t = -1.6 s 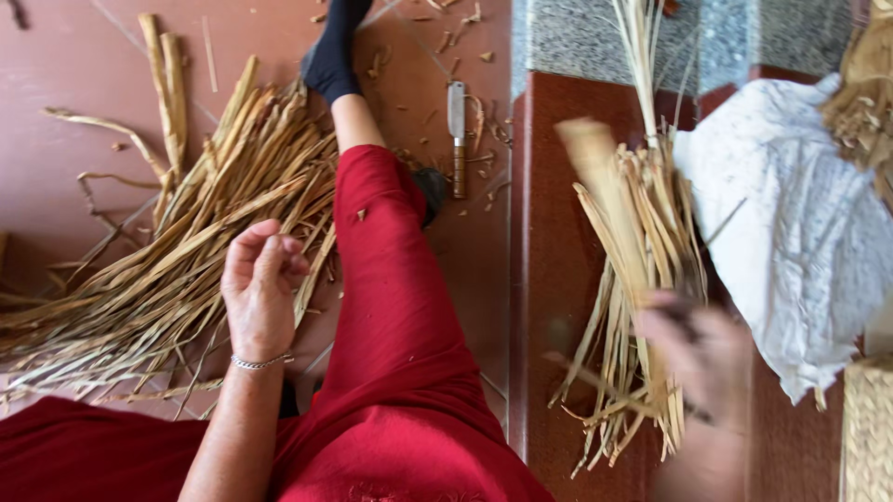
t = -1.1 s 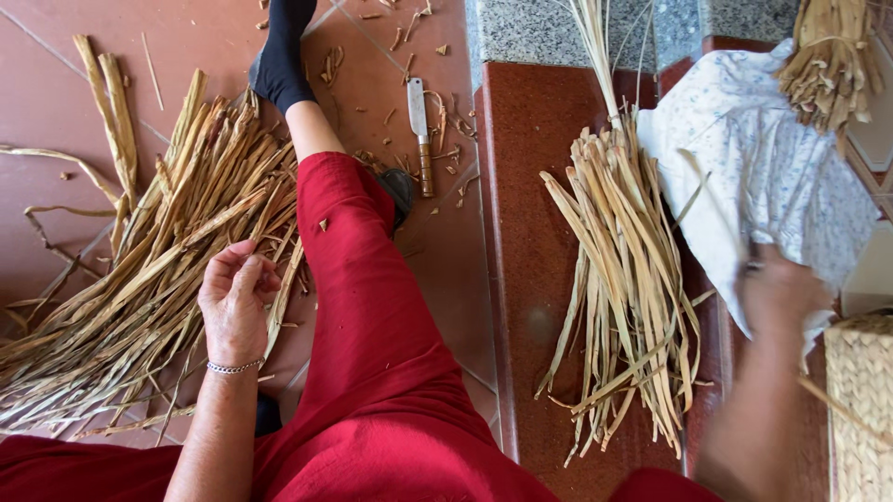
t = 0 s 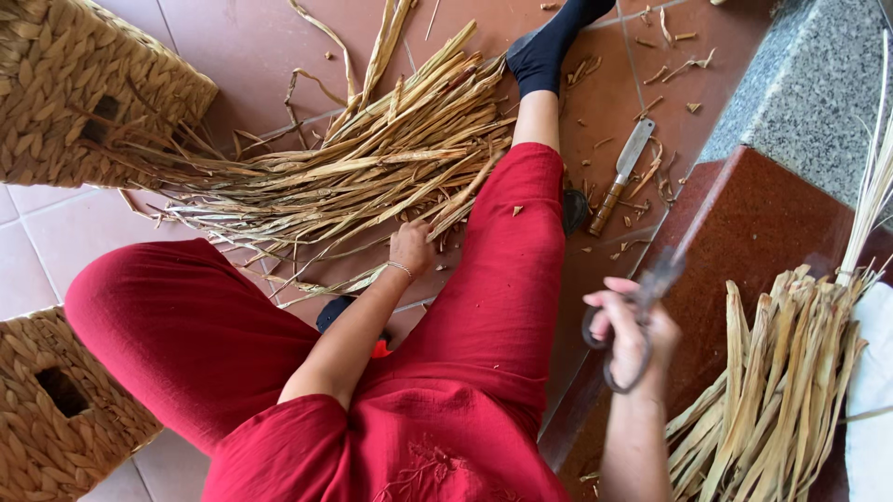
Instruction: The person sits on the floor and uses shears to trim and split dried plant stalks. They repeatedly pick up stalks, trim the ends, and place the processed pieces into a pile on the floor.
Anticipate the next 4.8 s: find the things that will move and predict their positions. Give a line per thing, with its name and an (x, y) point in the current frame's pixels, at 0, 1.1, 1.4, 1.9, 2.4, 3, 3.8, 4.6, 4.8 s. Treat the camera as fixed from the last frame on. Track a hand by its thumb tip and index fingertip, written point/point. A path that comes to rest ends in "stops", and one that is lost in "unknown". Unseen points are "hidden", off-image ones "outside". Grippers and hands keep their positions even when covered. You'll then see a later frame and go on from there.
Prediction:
dark metal shears: (645, 300) (553, 257) (555, 255) (509, 265) (515, 266) (519, 262) (534, 252) (703, 191) (756, 189)
dried stalk with reddish tip: (440, 220) (495, 246) (496, 248) (482, 212) (491, 214) (495, 227) (503, 234) (561, 248) (586, 250)
left hand: (433, 235)/(439, 220) (491, 259)/(487, 252) (489, 258)/(489, 249) (481, 215)/(483, 211) (494, 217)/(495, 222) (496, 232)/(499, 241) (500, 246)/(499, 253) (493, 288)/(494, 313) (493, 298)/(486, 322)
right hand: (612, 298)/(611, 285) (509, 248)/(523, 238) (508, 251)/(523, 232) (495, 257)/(489, 235) (508, 256)/(496, 259) (515, 252)/(499, 261) (513, 237)/(508, 245) (682, 171)/(679, 176) (735, 168)/(739, 173)

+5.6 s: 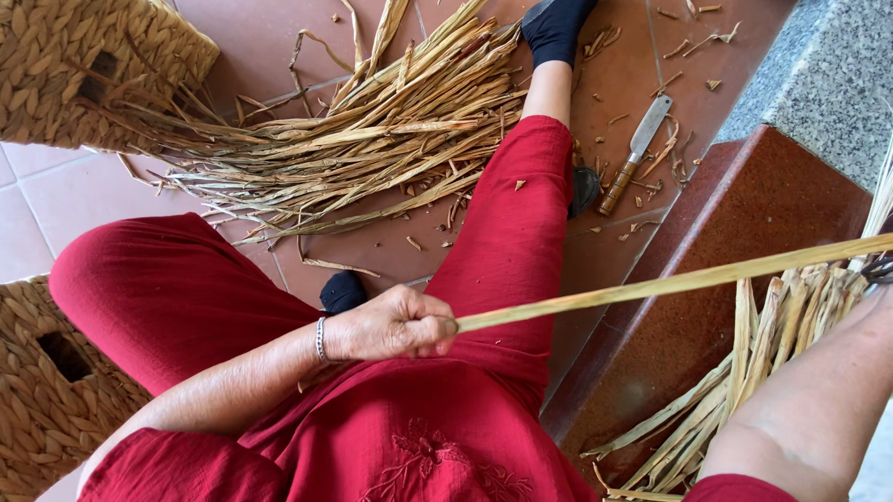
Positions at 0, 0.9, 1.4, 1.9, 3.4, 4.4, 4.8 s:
dark metal shears: (879, 268) (566, 286) (564, 282) (559, 256) (592, 182) outside outside
dried stalk with reddish tip: (628, 291) (485, 227) (490, 230) (500, 206) (549, 195) outside (874, 491)
left hand: (450, 327)/(440, 354) (456, 257)/(461, 260) (466, 265)/(463, 270) (471, 262)/(476, 244) (495, 271)/(499, 292) (497, 316)/(509, 301) (502, 304)/(513, 289)
right hand: (871, 203)/(878, 201) (552, 301)/(536, 248) (543, 280)/(549, 257) (539, 240)/(524, 243) (569, 167)/(570, 167) outside outside

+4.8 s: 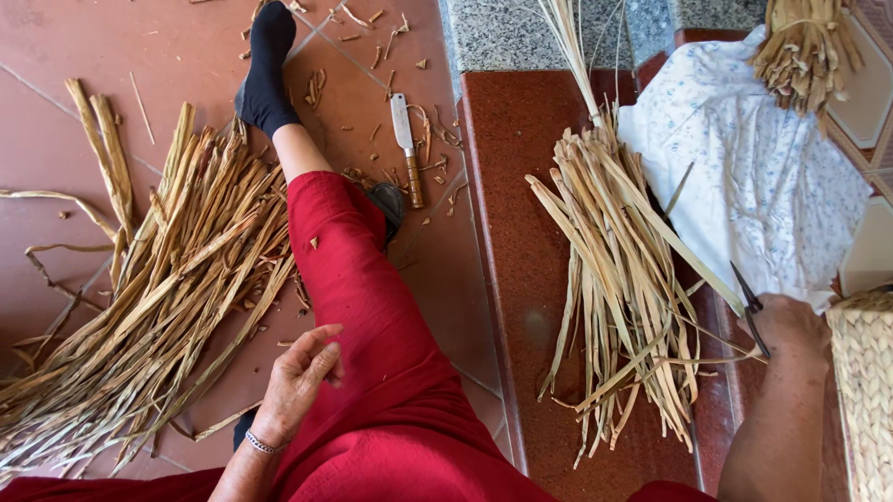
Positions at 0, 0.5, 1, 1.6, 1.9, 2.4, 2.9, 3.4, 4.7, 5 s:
dark metal shears: (751, 310) (704, 279) (350, 190) (308, 119) (306, 119) (316, 132) (318, 130) (302, 125) (246, 241) (236, 251)
dried stalk with reddish tip: (698, 265) (655, 238) hidden hidden hidden hidden hidden hidden hidden hidden
large bunch of dried stalks: (160, 272) (160, 272) (160, 272) (149, 254) (171, 275) (17, 329) (180, 326) (195, 304) stops
long golden dried stalk: hidden hidden hidden hidden hidden hidden hidden (24, 225) (123, 431) (142, 426)
left hand: (334, 350)/(341, 330) (264, 302)/(226, 283) (200, 280)/(186, 234) (157, 274)/(72, 219) (145, 281)/(112, 249) outside (126, 307)/(115, 307) (39, 226)/(46, 231) (203, 268)/(211, 260) (199, 276)/(213, 269)
right hand: (735, 317)/(746, 308) (675, 237)/(691, 238) (332, 196)/(328, 193) (304, 99)/(293, 114) (297, 107)/(290, 122) (302, 111)/(296, 123) (305, 112)/(300, 124) (287, 111)/(284, 123) (210, 250)/(211, 242) (203, 261)/(203, 257)

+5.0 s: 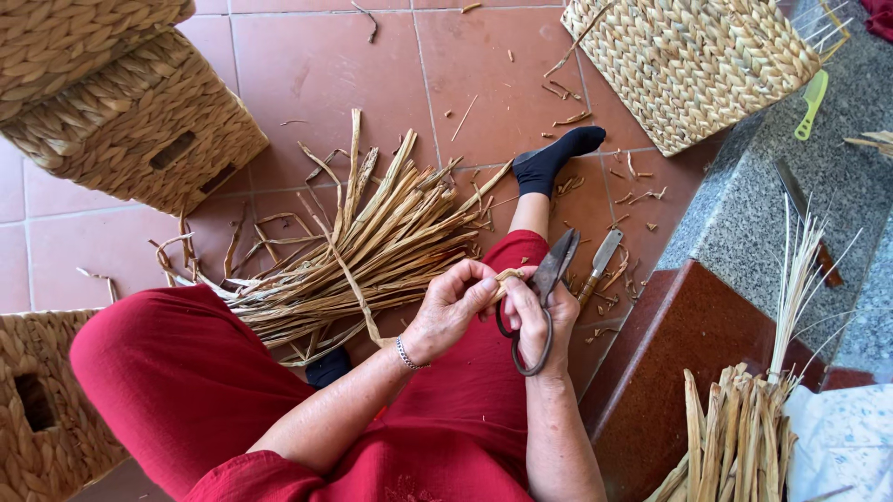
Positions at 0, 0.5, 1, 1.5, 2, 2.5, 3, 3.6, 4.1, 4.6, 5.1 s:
dark metal shears: (537, 293) (529, 300) (533, 282) (585, 260) (675, 248) (760, 327) (748, 349) (537, 345) (535, 342) (532, 342) (548, 321)
long golden dried stalk: (380, 340) (354, 351) (417, 368) (459, 341) (534, 313) (548, 357) (501, 317) (459, 309) (461, 314) (459, 319) (461, 311)
left hand: (492, 283)/(497, 284) (494, 293)/(493, 304) (499, 293)/(496, 322) (521, 291)/(520, 316) (514, 327)/(507, 354) (452, 382)/(441, 409) (439, 344)/(453, 333) (440, 316)/(443, 324) (443, 331)/(437, 338) (442, 335)/(436, 340) (431, 309)/(439, 330)
right hand: (513, 281)/(513, 278) (504, 283)/(502, 282) (512, 268)/(509, 273) (573, 239)/(569, 242) (652, 234)/(651, 238) (777, 279)/(784, 283) (738, 303)/(744, 303) (518, 352)/(509, 321) (510, 340)/(517, 312) (509, 336)/(516, 315) (536, 311)/(521, 316)

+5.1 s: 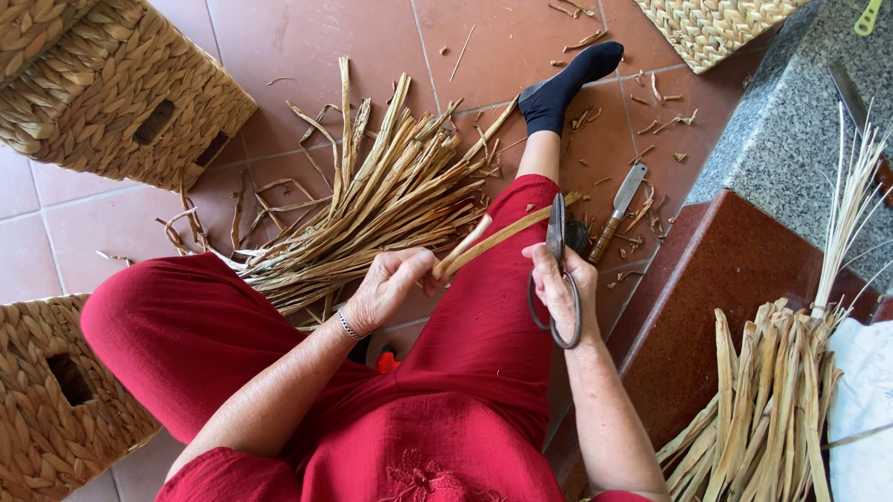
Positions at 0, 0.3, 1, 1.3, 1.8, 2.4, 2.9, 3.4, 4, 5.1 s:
dark metal shears: (557, 262) (518, 265) (553, 222) (562, 215) (484, 303) (505, 354) (512, 277) (509, 273) (493, 292) (520, 268)
long golden dried stalk: (460, 258) (469, 265) (490, 255) (501, 248) (452, 298) (386, 289) (394, 366) stops
left hand: (428, 258)/(439, 279) (455, 285)/(460, 267) (461, 282)/(457, 297) (467, 286)/(458, 307) (427, 196)/(463, 210) (380, 148)/(392, 145) (466, 248)/(470, 234) (470, 250)/(475, 239) (468, 239)/(466, 240) (475, 255)/(483, 244)
right hand: (542, 251)/(528, 259) (509, 244)/(491, 255) (542, 203)/(539, 210) (551, 195)/(549, 201) (463, 314)/(458, 308) (474, 361)/(480, 341) (491, 252)/(496, 238) (498, 252)/(491, 262) (484, 281)/(472, 262) (492, 262)/(493, 260)

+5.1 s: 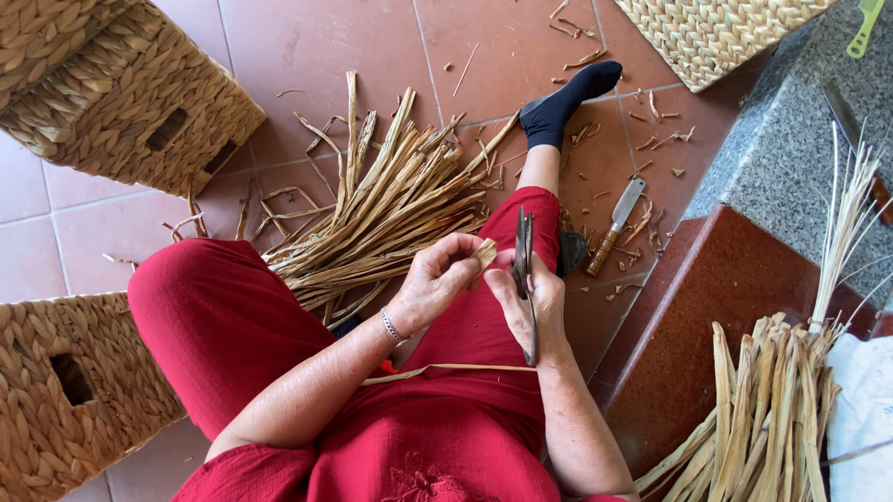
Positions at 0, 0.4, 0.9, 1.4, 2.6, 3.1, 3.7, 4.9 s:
dark metal shears: (525, 276) (551, 268) (463, 357) outside (642, 364) (538, 258) (568, 235) (632, 247)
long golden dried stalk: (405, 374) (403, 358) (394, 279) (802, 447) hidden hidden hidden hidden
pale dried stalk: hidden hidden hidden hidden hidden (424, 218) (467, 229) (596, 230)
left hand: (480, 263)/(488, 253) (495, 284)/(489, 283) (278, 156)/(297, 159) (427, 217)/(432, 197) (418, 245)/(415, 221) (419, 219)/(418, 208) (425, 218)/(422, 199) (587, 245)/(577, 263)
right hand: (498, 270)/(498, 269) (527, 252)/(526, 250) (439, 366)/(451, 341) outside (628, 341)/(623, 337) (522, 242)/(519, 241) (547, 215)/(546, 216) (611, 226)/(600, 240)

